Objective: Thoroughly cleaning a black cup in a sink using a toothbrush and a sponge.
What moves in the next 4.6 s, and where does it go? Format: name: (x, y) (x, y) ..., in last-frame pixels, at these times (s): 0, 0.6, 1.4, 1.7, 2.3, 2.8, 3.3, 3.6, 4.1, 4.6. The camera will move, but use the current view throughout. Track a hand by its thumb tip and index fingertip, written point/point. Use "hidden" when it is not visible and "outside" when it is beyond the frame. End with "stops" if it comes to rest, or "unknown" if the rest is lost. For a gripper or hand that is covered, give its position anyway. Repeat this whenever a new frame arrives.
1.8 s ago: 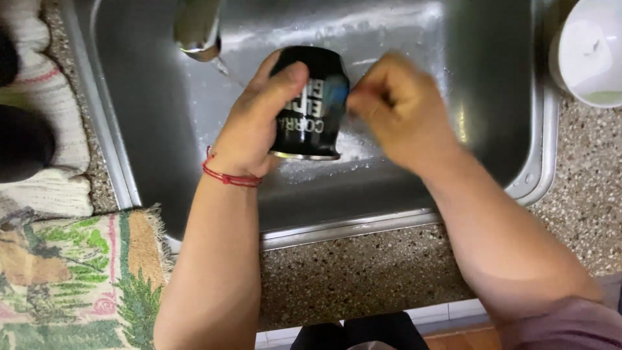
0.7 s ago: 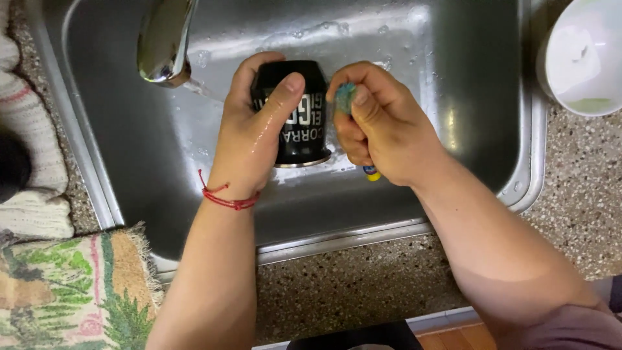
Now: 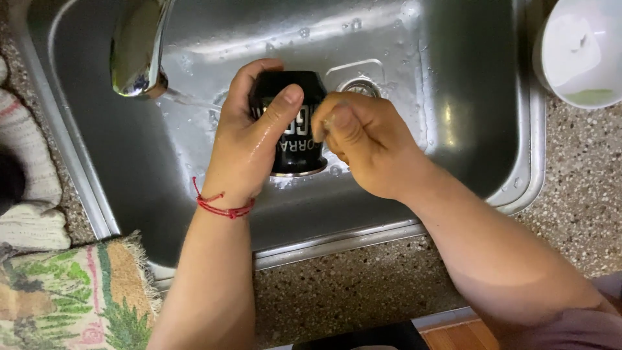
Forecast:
black cup with white lettering: (291, 122) (193, 97) (245, 122) (268, 124) (272, 108) (299, 104) (305, 80) (298, 88) (294, 97) (358, 145)
blue and yellow toothbrush: (335, 131) (343, 168) (312, 128) (319, 113) (324, 110) (342, 151) (363, 101) (328, 120) (364, 95) (457, 152)
chrome faucet spout: (139, 47) (139, 47) (139, 47) (200, 50) (265, 57) stops
left hand: (292, 90)/(286, 68) (139, 76)/(153, 80) (176, 88)/(127, 32) (208, 117)/(171, 48) (239, 67)/(244, 52) (256, 80)/(243, 41) (340, 127)/(326, 101) (277, 89)/(276, 71) (258, 72)/(282, 55) (335, 111)/(371, 92)
right hand: (340, 112)/(318, 144) (325, 110)/(289, 93) (285, 130)/(277, 120) (294, 111)/(285, 109) (307, 93)/(297, 41) (325, 76)/(290, 70) (351, 66)/(314, 49) (286, 135)/(311, 42) (334, 78)/(312, 59) (441, 156)/(424, 146)

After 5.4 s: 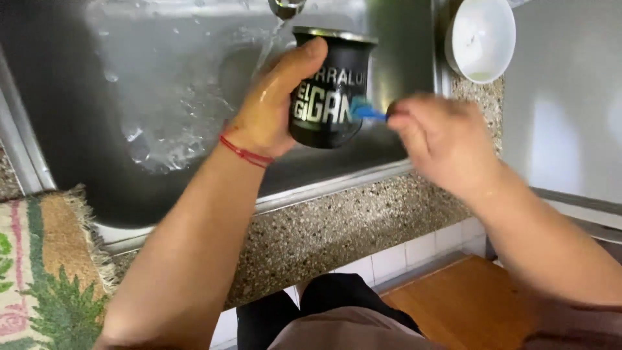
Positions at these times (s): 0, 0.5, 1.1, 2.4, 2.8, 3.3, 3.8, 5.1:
black cup with white lettering: (329, 89) (339, 98) (338, 106) (340, 106) (339, 106) (339, 107) (340, 109) (343, 113)
blue and yellow toothbrush: (385, 117) (384, 137) (378, 140) (379, 143) (378, 143) (374, 121) (376, 118) (394, 104)
left hand: (320, 51)/(349, 48) (339, 65)/(349, 74) (340, 73)/(360, 83) (350, 79)/(354, 86) (351, 78)/(354, 88) (351, 75)/(356, 85) (352, 80)/(352, 96) (354, 62)/(354, 95)
right hand: (396, 119)/(398, 123) (390, 139)/(397, 141) (383, 142)/(393, 144) (385, 149)/(393, 147) (384, 146)/(394, 147) (384, 126)/(395, 132) (385, 116)/(396, 131) (392, 112)/(406, 119)

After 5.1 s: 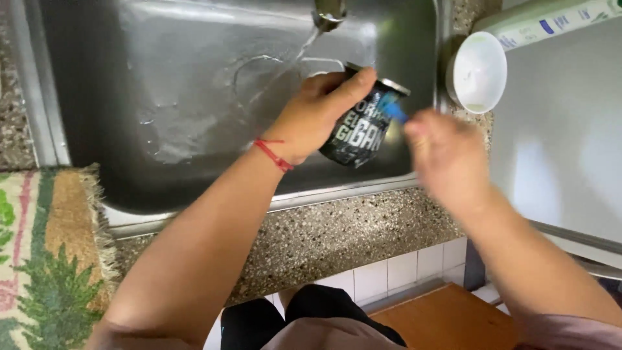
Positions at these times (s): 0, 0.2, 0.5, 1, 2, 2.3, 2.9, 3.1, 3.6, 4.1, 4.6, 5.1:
black cup with white lettering: (361, 117) (364, 120) (366, 120) (368, 122) (365, 117) (374, 135) (373, 132) (366, 129) (363, 138) (369, 134) (365, 128) (364, 132)
blue and yellow toothbrush: (401, 117) (413, 112) (403, 121) (386, 136) (416, 110) (404, 153) (421, 131) (411, 145) (405, 146) (402, 144) (425, 128) (391, 164)
left hand: (378, 71)/(370, 103) (378, 73)/(383, 114) (394, 113)/(377, 101) (386, 154)/(371, 102) (383, 144)/(378, 105) (380, 156)/(403, 116) (363, 128)/(414, 121) (356, 124)/(403, 114) (361, 154)/(389, 119) (375, 155)/(389, 114) (374, 155)/(385, 109) (369, 158)/(386, 114)
right hand: (399, 124)/(410, 132) (416, 117)/(422, 127) (403, 126)/(411, 132) (392, 137)/(397, 146) (418, 115)/(423, 126) (406, 153)/(402, 163) (425, 133)/(423, 141) (415, 148)/(412, 150) (409, 148)/(416, 157) (410, 145)/(414, 163) (432, 128)/(429, 148) (392, 164)/(400, 173)

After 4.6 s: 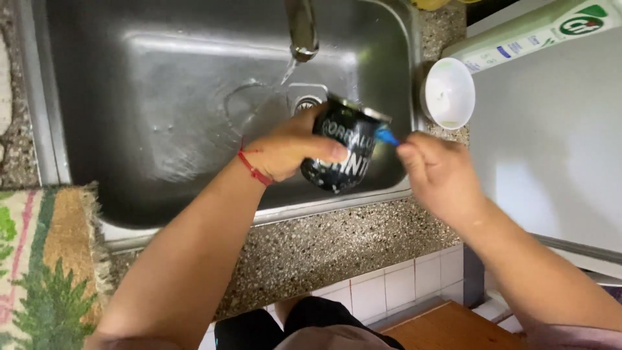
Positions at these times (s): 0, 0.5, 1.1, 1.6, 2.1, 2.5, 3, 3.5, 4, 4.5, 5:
black cup with white lettering: (342, 144) (341, 147) (340, 146) (337, 134) (334, 134) (309, 108) (278, 91) (274, 87) (274, 80) (294, 83) (286, 87)
blue and yellow toothbrush: (397, 143) (368, 176) (367, 157) (355, 145) (373, 124) (380, 155) (436, 174) (448, 183) stops
left hand: (350, 167)/(360, 127) (345, 170)/(362, 131) (358, 177)/(358, 133) (359, 166)/(330, 118) (354, 150)/(336, 114) (323, 136)/(319, 90) (286, 103)/(287, 69) (282, 97)/(283, 62) (251, 30)/(250, 74) (282, 49)/(291, 49) (322, 100)/(287, 53)
right hand: (404, 143)/(404, 161) (371, 176)/(379, 185) (372, 159)/(379, 168) (358, 156)/(369, 164) (378, 125)/(387, 140) (387, 156)/(383, 170) (440, 179)/(441, 172) (356, 133)/(360, 112) (307, 73)/(297, 52) (322, 64)/(308, 54) (316, 59)/(298, 55)

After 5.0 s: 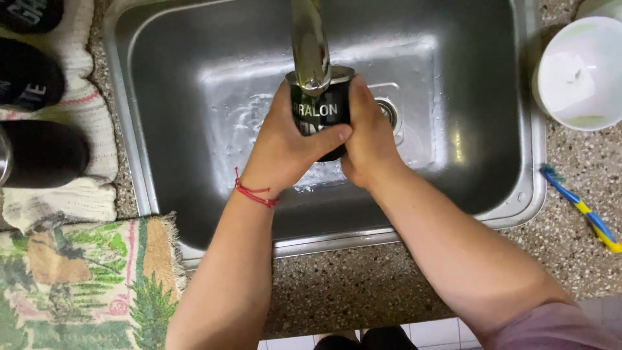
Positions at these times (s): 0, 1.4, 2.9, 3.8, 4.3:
black cup with white lettering: (321, 113) (353, 132) (301, 250) (302, 238) (322, 247)
green and yellow sponge: hidden hidden outside (541, 218) (569, 287)
left hand: (357, 127)/(321, 74) (343, 110)/(339, 104) (349, 294)/(259, 217) (343, 286)/(274, 199) (366, 301)/(293, 210)
right hand: (349, 77)/(340, 69) (375, 99)/(360, 99) outside (559, 204)/(553, 204) outside

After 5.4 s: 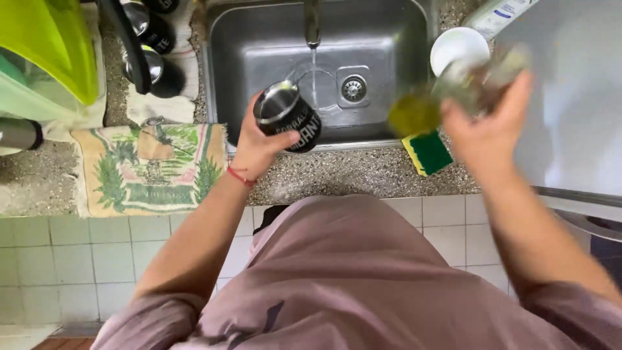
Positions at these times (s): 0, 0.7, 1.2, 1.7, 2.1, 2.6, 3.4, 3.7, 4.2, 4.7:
black cup with white lettering: (289, 117) (280, 136) (273, 137) (269, 148) (284, 146) (302, 143) (425, 103) (359, 109) (345, 107) (272, 86)
blue and yellow toothbrush: (465, 135) (465, 135) (465, 135) (465, 135) (465, 135) (465, 135) (465, 135) (465, 129) (446, 128) (383, 96)
clear bottle of yellow dish soap: (457, 92) (388, 171) (378, 170) (380, 168) (383, 166) stops
left hand: (306, 139)/(278, 91) (248, 115)/(290, 103) (234, 114)/(293, 105) (218, 123)/(305, 106) (234, 118)/(323, 107) (261, 103)/(333, 94) (390, 114)/(439, 55) (338, 131)/(347, 75) (335, 115)/(327, 50) (268, 87)/(241, 20)
right hand: (447, 104)/(500, 67) (378, 180)/(410, 153) (396, 160)/(406, 152) (399, 154)/(408, 162) (390, 156)/(407, 162) (399, 171)/(417, 159) (492, 109)/(508, 67) (470, 144)/(477, 138) (451, 138)/(449, 121) (386, 106)/(383, 126)

